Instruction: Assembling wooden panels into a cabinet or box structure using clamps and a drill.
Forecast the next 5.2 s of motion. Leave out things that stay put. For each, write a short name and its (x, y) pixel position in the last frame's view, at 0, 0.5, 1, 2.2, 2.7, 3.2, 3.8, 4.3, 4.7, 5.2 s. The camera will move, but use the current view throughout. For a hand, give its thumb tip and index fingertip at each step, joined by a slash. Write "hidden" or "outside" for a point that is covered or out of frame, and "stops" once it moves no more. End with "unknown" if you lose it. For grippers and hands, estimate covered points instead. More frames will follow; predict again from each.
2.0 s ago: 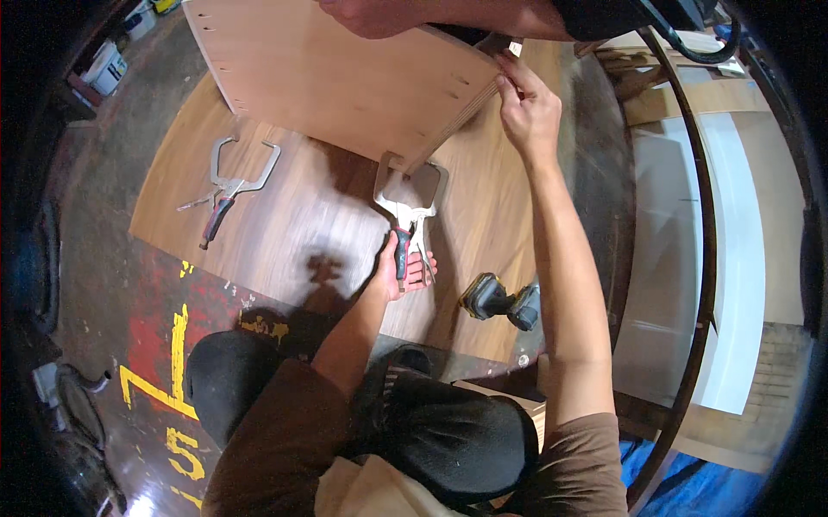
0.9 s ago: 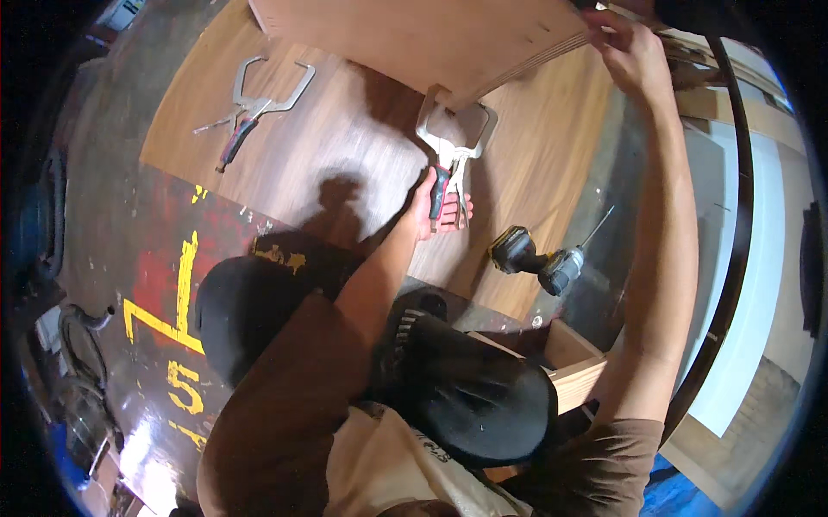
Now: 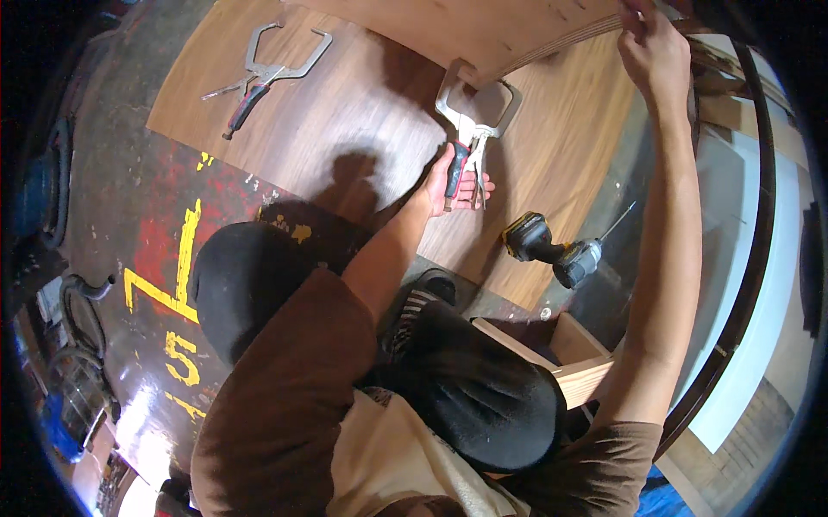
locking C-clamp with red and black handle: (471, 133) (472, 133) (472, 133) (500, 132) (493, 136) (492, 136) (492, 135) (496, 136) (486, 137) (480, 133)
left hand: (446, 137)/(488, 175) (445, 139)/(486, 177) (445, 138)/(485, 176) (460, 169)/(479, 180) (458, 163)/(473, 174) (460, 165)/(480, 176) (458, 162)/(481, 175) (461, 163)/(482, 176) (456, 166)/(475, 176) (449, 163)/(463, 175)
right hand: (642, 27)/(642, 13) (625, 27)/(631, 12) (621, 31)/(625, 11) (572, 28)/(573, 27) (574, 156)/(565, 149) (437, 206)/(433, 209) (436, 204)/(435, 204) (436, 204)/(442, 206) (480, 185)/(486, 178) (468, 182)/(465, 172)

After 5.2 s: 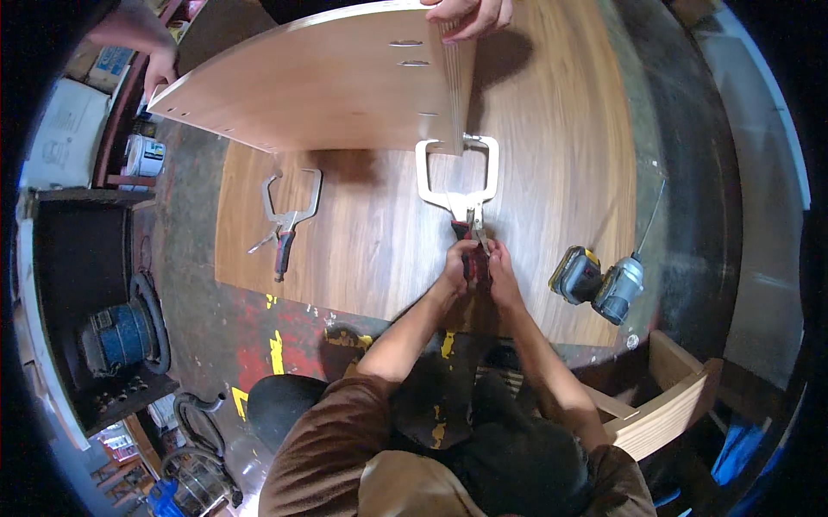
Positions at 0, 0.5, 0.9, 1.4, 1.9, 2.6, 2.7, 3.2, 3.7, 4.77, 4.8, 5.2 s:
left hand: (467, 236)/(485, 241) (437, 225)/(464, 237) (437, 263)/(442, 266) (474, 278)/(479, 277) (402, 257)/(404, 252) (422, 69)/(395, 56) (444, 37)/(411, 13) (441, 26)/(411, 1) (440, 23)/(415, 2) outside stops
right hand: (491, 247)/(491, 235) (509, 266)/(504, 259) (518, 240)/(520, 231) (620, 167)/(617, 149) (526, 140)/(526, 135) (505, 96)/(503, 103) (549, 100)/(546, 107) (516, 124)/(503, 137) (493, 130)/(460, 157) (467, 139)/(457, 142) (465, 139)/(456, 143) (457, 140)/(450, 148)

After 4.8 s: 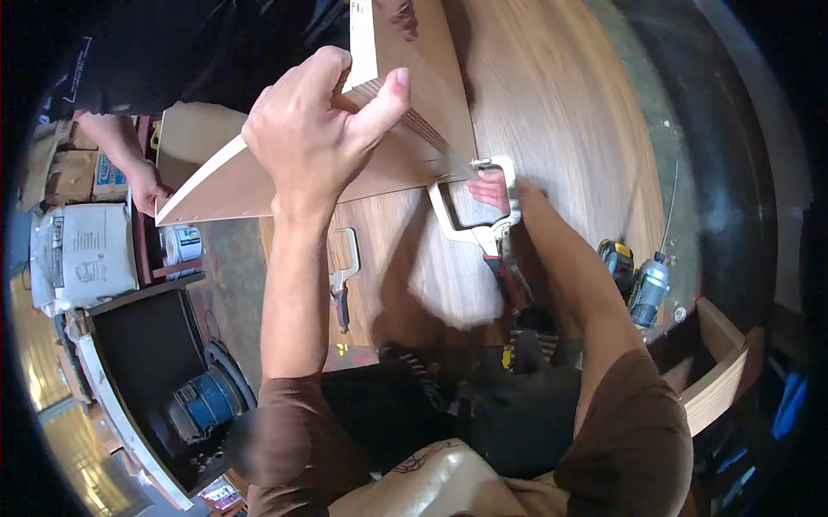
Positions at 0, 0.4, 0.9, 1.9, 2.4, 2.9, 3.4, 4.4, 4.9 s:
locking C-clamp with red and black handle: (489, 238) (489, 238) (489, 238) (489, 238) (497, 226) (494, 227) (498, 232) (488, 234) (473, 246)
left hand: (394, 73)/(344, 77) (391, 73)/(340, 82) (425, 80)/(369, 85) (439, 252)/(435, 248) (507, 245)/(503, 255) (505, 245)/(504, 252) (501, 248)/(501, 255) (429, 205)/(441, 211) (416, 225)/(424, 228)
right hand: (478, 168)/(471, 170) (471, 169)/(468, 174) (493, 175)/(485, 178) (525, 254)/(512, 271) (525, 234)/(513, 252) (526, 240)/(518, 259) (528, 229)/(541, 245) (505, 258)/(517, 236) (498, 265)/(506, 247)

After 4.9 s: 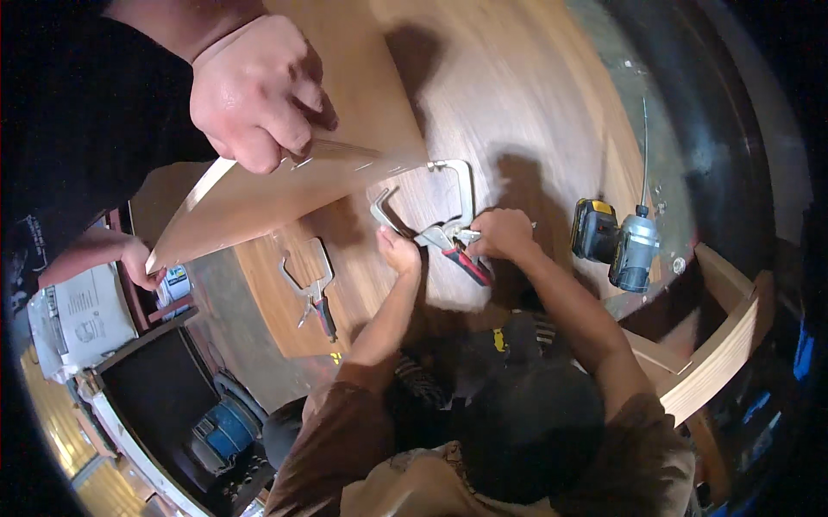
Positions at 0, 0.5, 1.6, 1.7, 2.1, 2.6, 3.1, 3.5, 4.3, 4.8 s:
locking C-clamp with red and black handle: (442, 235) (493, 232) (483, 247) stops
left hand: (382, 222)/(392, 224) (353, 287)/(350, 281) (270, 287)/(268, 285) (242, 280)/(242, 277) (174, 273)/(180, 259) (175, 256)/(184, 242) (170, 267)/(186, 241) stops
right hand: (471, 250)/(478, 230) (531, 233)/(535, 217) (433, 166)/(433, 128) (430, 163)/(430, 124) (425, 159)/(420, 115) (429, 166)/(425, 115) (436, 157)/(433, 110) (447, 145)/(441, 104) (456, 147)/(451, 115) (443, 147)/(449, 123)

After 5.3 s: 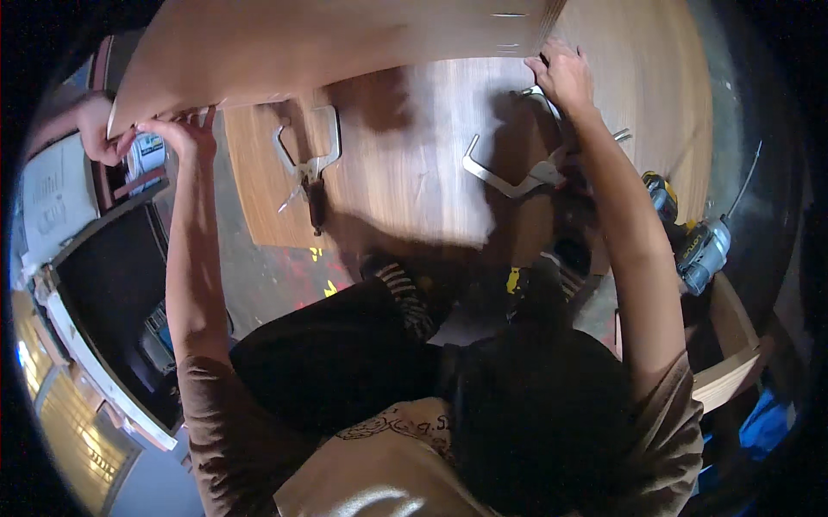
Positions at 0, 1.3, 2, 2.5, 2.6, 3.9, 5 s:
locking C-clamp with red and black handle: (541, 173) (541, 173) (549, 171) (567, 180) (556, 204) (563, 143) (552, 145)
cordless drill with yellow and black battery: (683, 237) (683, 237) (683, 237) (695, 204) (695, 186) (695, 197) (695, 197)
left hand: (136, 129)/(172, 94) (161, 121)/(183, 99) (560, 102)/(553, 86) (573, 145)/(573, 132) (558, 108)/(554, 97) (497, 106)/(507, 102) (490, 89)/(505, 91)
right hand: (529, 56)/(536, 39) (531, 54)/(543, 48) (578, 215)/(583, 211) (671, 188)/(688, 186) (675, 174)/(692, 171) (583, 192)/(605, 139) (552, 193)/(590, 152)

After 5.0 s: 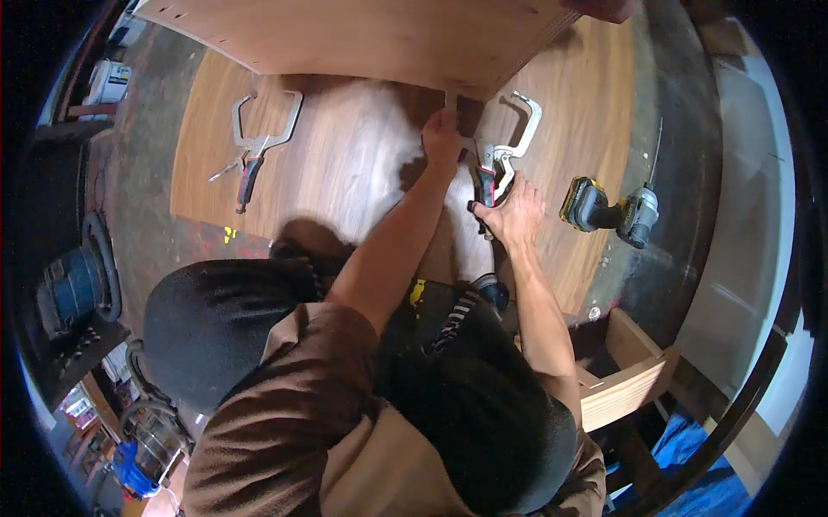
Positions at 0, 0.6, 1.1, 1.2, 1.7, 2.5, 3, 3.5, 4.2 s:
locking C-clamp with red and black handle: (489, 155) (498, 156) (480, 153) (479, 153) (476, 155) (469, 155) stops
left hand: (445, 106)/(456, 112) (495, 144)/(507, 154) (491, 144)/(505, 157) (495, 147)/(509, 160) (484, 144)/(464, 148) (451, 86)/(465, 96) (457, 84)/(468, 93) (447, 81)/(455, 88) (452, 87)/(463, 87)
right hand: (479, 203)/(519, 172) (484, 202)/(517, 171) (488, 198)/(513, 176) (511, 192)/(506, 188) (506, 195)/(474, 199) (503, 196)/(469, 201) stops

